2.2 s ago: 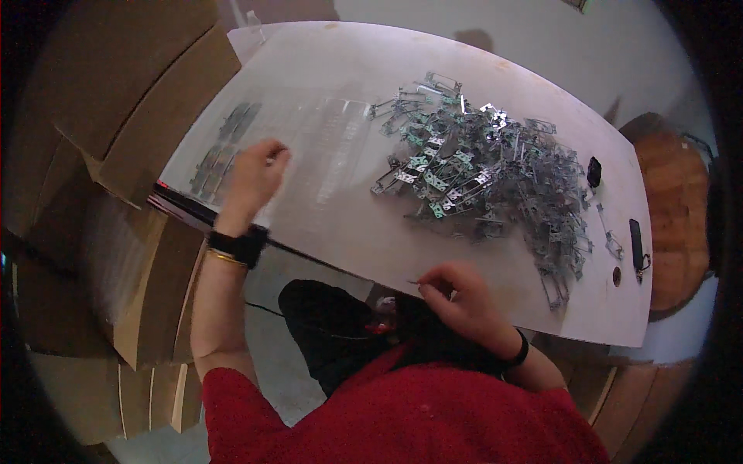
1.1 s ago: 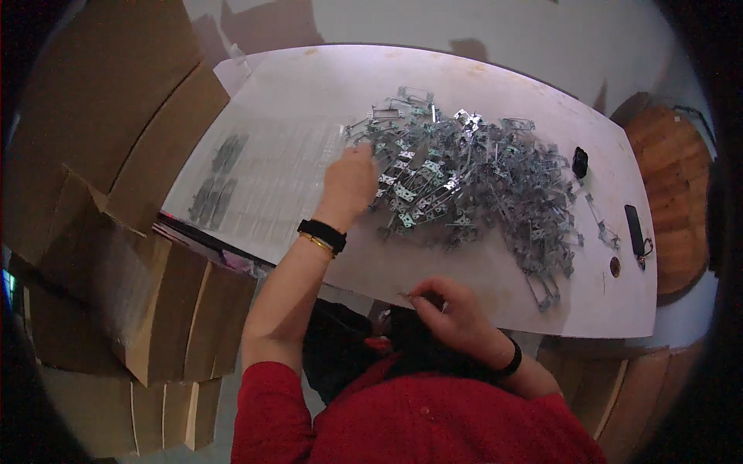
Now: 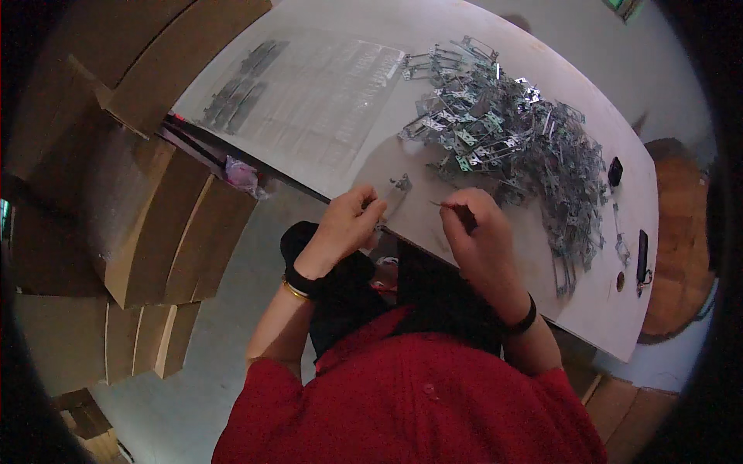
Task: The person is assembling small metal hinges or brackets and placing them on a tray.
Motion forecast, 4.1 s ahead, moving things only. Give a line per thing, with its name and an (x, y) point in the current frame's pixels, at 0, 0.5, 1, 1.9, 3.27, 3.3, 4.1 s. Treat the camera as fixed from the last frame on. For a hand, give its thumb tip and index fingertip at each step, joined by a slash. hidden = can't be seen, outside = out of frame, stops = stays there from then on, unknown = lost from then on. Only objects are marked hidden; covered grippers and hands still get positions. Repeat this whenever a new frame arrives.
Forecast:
thin metal pin tool: (438, 204) (425, 189) (417, 193) stops
right hand: (449, 213)/(452, 206) (437, 196)/(440, 190) (429, 199)/(432, 194) (417, 204)/(419, 200) stops

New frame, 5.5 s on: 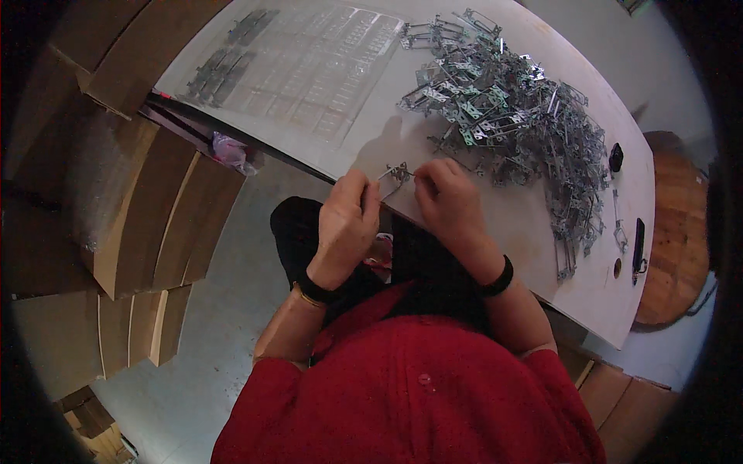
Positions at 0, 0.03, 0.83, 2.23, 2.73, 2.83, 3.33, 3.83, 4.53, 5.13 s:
thin metal pin tool: (412, 175) (412, 175) (413, 178) (411, 180) (413, 177) (412, 178) (423, 172) (428, 175) (434, 175) (431, 181)
metal hinge bracket: (389, 182) (389, 182) (389, 182) (387, 184) (388, 183) (389, 183) (383, 156) (392, 156) (400, 157) (398, 160)
left hand: (376, 183)/(366, 188) (376, 183)/(365, 188) (374, 186)/(364, 193) (373, 187)/(363, 195) (372, 185)/(363, 193) (373, 187)/(365, 193) (384, 159)/(375, 172) (392, 150)/(385, 162) (403, 150)/(392, 163) (394, 130)/(386, 117)
right hand: (421, 181)/(424, 178) (421, 181)/(424, 178) (424, 185)/(426, 179) (422, 185)/(423, 180) (421, 184)/(423, 179) (422, 183)/(424, 177) (435, 181)/(436, 175) (439, 184)/(442, 179) (444, 185)/(445, 182) (442, 190)/(444, 187)

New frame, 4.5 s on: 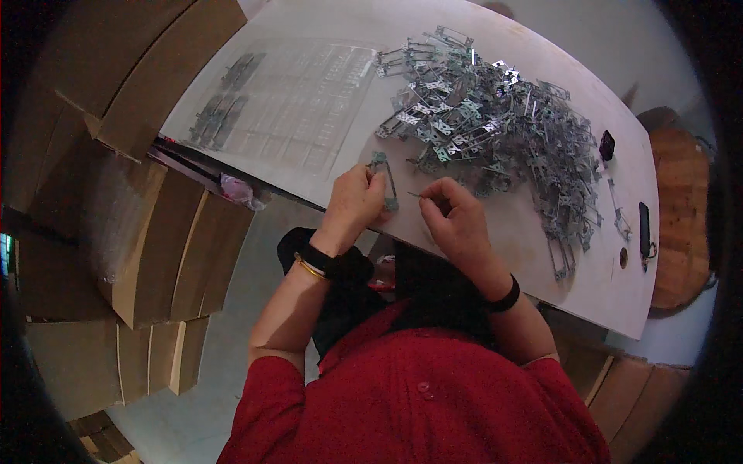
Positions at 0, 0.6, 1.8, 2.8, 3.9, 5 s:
thin metal pin tool: (414, 194) (412, 200) (383, 206) (382, 205) (384, 204) (385, 211)
metal hinge bracket: (384, 181) (384, 184) (358, 224) stops
left hand: (385, 174)/(378, 187) (377, 157)/(369, 145) (337, 223)/(332, 227) (343, 228)/(336, 233) stops
right hand: (425, 202)/(427, 199) (424, 208)/(425, 204) (390, 210)/(394, 206) (394, 211)/(395, 209) (396, 209)/(397, 205) (395, 216)/(395, 209)

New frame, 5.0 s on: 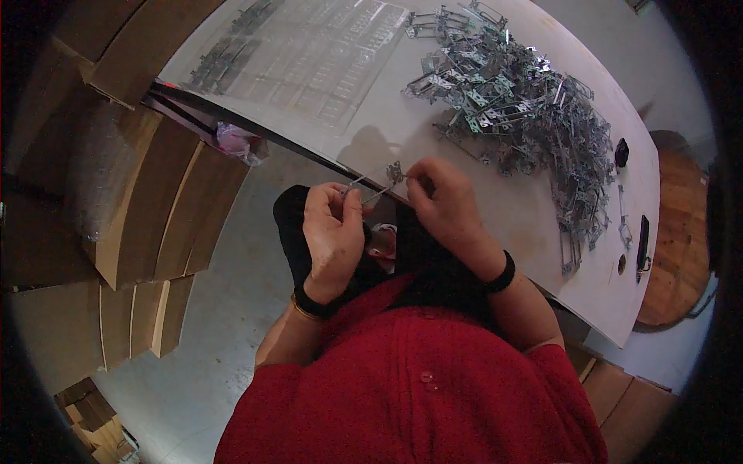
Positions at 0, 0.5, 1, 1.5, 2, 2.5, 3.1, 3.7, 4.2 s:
thin metal pin tool: (404, 176) (402, 176) (403, 174) (397, 167) (388, 162) (392, 162) (390, 165) (390, 166) (378, 164)
metal hinge bracket: (373, 186) (372, 186) (372, 185) (355, 174) (353, 177) (358, 176) (359, 176) (348, 173) (346, 182)
left hand: (354, 191)/(346, 196) (355, 193)/(348, 195) (355, 193)/(348, 196) (333, 187)/(331, 193) (337, 198)/(329, 201) (343, 197)/(336, 200) (342, 198)/(336, 200) (330, 193)/(330, 195) (330, 197)/(330, 200)
right hand: (414, 182)/(415, 175) (411, 181)/(413, 176) (411, 184)/(413, 176) (409, 174)/(411, 168) (400, 171)/(402, 165) (401, 171)/(402, 166) (399, 173)/(401, 167) (400, 175)/(404, 171) (391, 168)/(393, 165)

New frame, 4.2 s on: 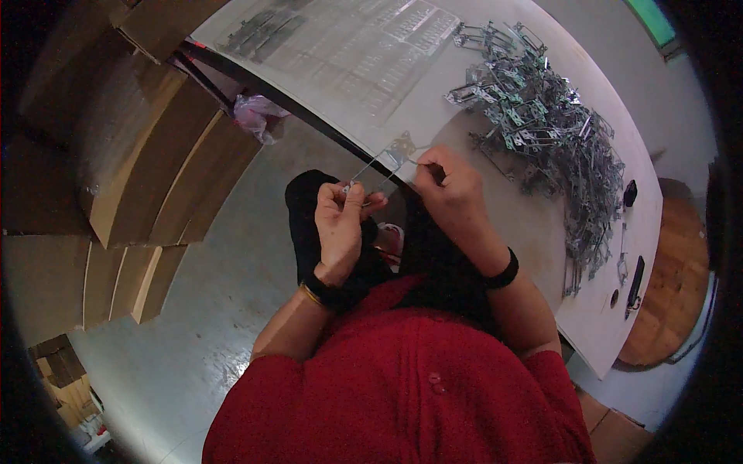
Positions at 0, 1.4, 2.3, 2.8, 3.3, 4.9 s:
thin metal pin tool: (412, 161) (412, 161) (427, 161) (438, 160) (443, 154) (424, 162)
metal hinge bracket: (374, 174) (385, 165) (371, 167) (382, 151) (406, 153) (386, 146)
left hand: (356, 186)/(355, 190) (363, 189)/(359, 192) (350, 180)/(349, 184) (352, 166)/(351, 168) (376, 166)/(371, 159) (362, 151)/(358, 153)
right hand: (423, 168)/(427, 165) (422, 168)/(425, 164) (438, 169)/(440, 166) (452, 170)/(451, 166) (453, 161)/(452, 151) (438, 170)/(439, 162)

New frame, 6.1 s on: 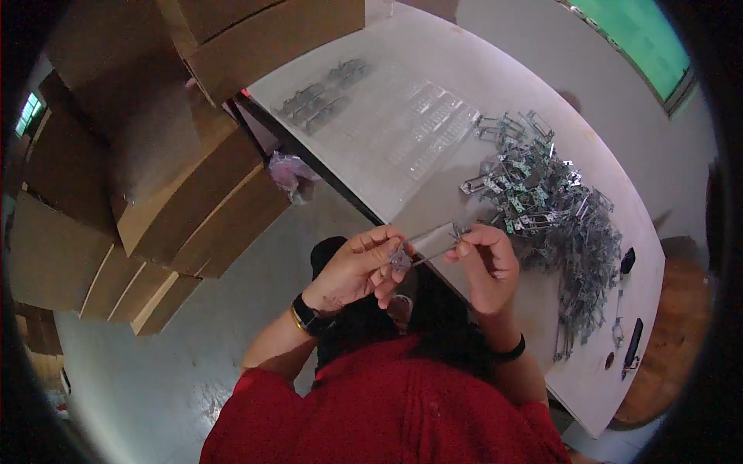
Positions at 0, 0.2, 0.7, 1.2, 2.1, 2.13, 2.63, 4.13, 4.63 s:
thin metal pin tool: (457, 240) (459, 238) (463, 240) (459, 245) (452, 253) (453, 252) (446, 262) (462, 283) (463, 280)
metal hinge bracket: (427, 246) (435, 240) (445, 238) (428, 210) (364, 70) (365, 71) (370, 81) (429, 77) (429, 77)
left hand: (391, 241)/(409, 246) (390, 233)/(406, 241) (402, 233)/(413, 241) (401, 220)/(406, 224) (357, 80)/(351, 81) (358, 80)/(352, 81) (358, 87)/(353, 84) (507, 158)/(501, 151) (510, 166)/(502, 161)
right hand: (463, 246)/(465, 240) (465, 247)/(466, 238) (469, 251)/(471, 242) (460, 243)/(459, 236) (462, 259)/(463, 253) (462, 260)/(462, 253) (457, 268)/(458, 261) (474, 294)/(475, 285) (473, 291)/(474, 282)

